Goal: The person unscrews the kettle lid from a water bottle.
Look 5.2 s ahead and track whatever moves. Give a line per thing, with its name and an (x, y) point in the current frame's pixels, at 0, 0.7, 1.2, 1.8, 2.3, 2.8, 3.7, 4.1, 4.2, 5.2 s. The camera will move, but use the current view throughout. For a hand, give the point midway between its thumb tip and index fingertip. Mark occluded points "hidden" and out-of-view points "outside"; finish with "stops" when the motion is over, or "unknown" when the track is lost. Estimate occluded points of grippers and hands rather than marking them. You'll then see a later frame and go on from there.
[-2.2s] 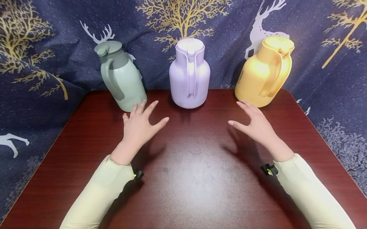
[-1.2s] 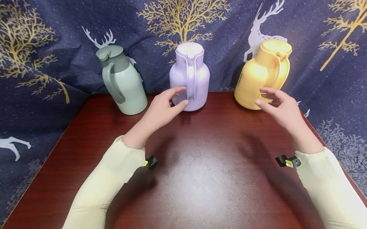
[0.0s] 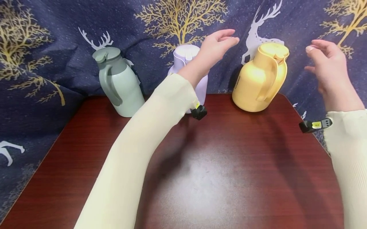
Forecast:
yellow thermos kettle: (259, 80) (259, 80) (259, 80) (262, 80) (263, 80) (262, 81) (258, 85) (257, 88) (256, 89) (249, 100)
yellow kettle lid: (274, 50) (274, 50) (274, 50) (274, 50) (275, 50) (275, 51) (271, 55) (270, 58) (269, 58) (262, 69)
left hand: (237, 34) (244, 49) (244, 69) (249, 76) (249, 78) (248, 81) (241, 81) (239, 84) (239, 84) (231, 96)
right hand: (310, 44) (301, 54) (288, 65) (277, 68) (280, 70) unknown

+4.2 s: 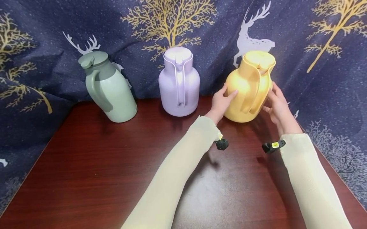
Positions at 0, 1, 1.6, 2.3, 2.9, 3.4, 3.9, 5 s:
yellow thermos kettle: (248, 90) (241, 102) (234, 112) (222, 120) (210, 128) (199, 132) (192, 132) (183, 127)
yellow kettle lid: (259, 60) (252, 71) (245, 80) (231, 87) (216, 95) (201, 99) (193, 99) (182, 95)
left hand: (231, 86) (223, 98) (214, 109) (200, 118) (187, 127) (175, 132) (168, 133) (159, 129)
right hand: (267, 82) (265, 97) (258, 108) (246, 117) (233, 125) (222, 130) (215, 129) (205, 124)

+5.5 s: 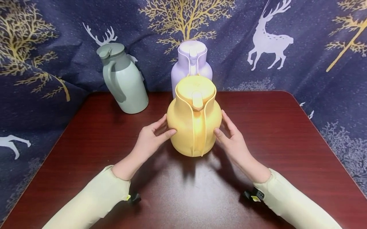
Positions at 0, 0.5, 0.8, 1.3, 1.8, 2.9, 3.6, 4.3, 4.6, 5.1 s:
left hand: (170, 122) (180, 125) (194, 133) (194, 138) stops
right hand: (217, 120) (218, 120) (218, 120) (218, 120) (217, 107) (200, 89) stops

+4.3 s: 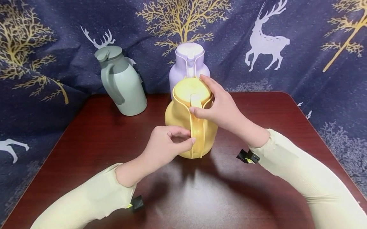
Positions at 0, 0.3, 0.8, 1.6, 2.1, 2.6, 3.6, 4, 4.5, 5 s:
right hand: (196, 91) (196, 92) (196, 89) (203, 92) (203, 89) (203, 86) (196, 89) stops

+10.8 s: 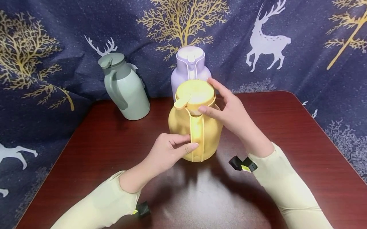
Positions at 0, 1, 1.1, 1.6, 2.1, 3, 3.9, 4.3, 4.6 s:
right hand: (202, 92) (200, 90) (199, 90) (198, 90) (202, 91) (205, 91) (210, 83) (205, 88) (205, 90)

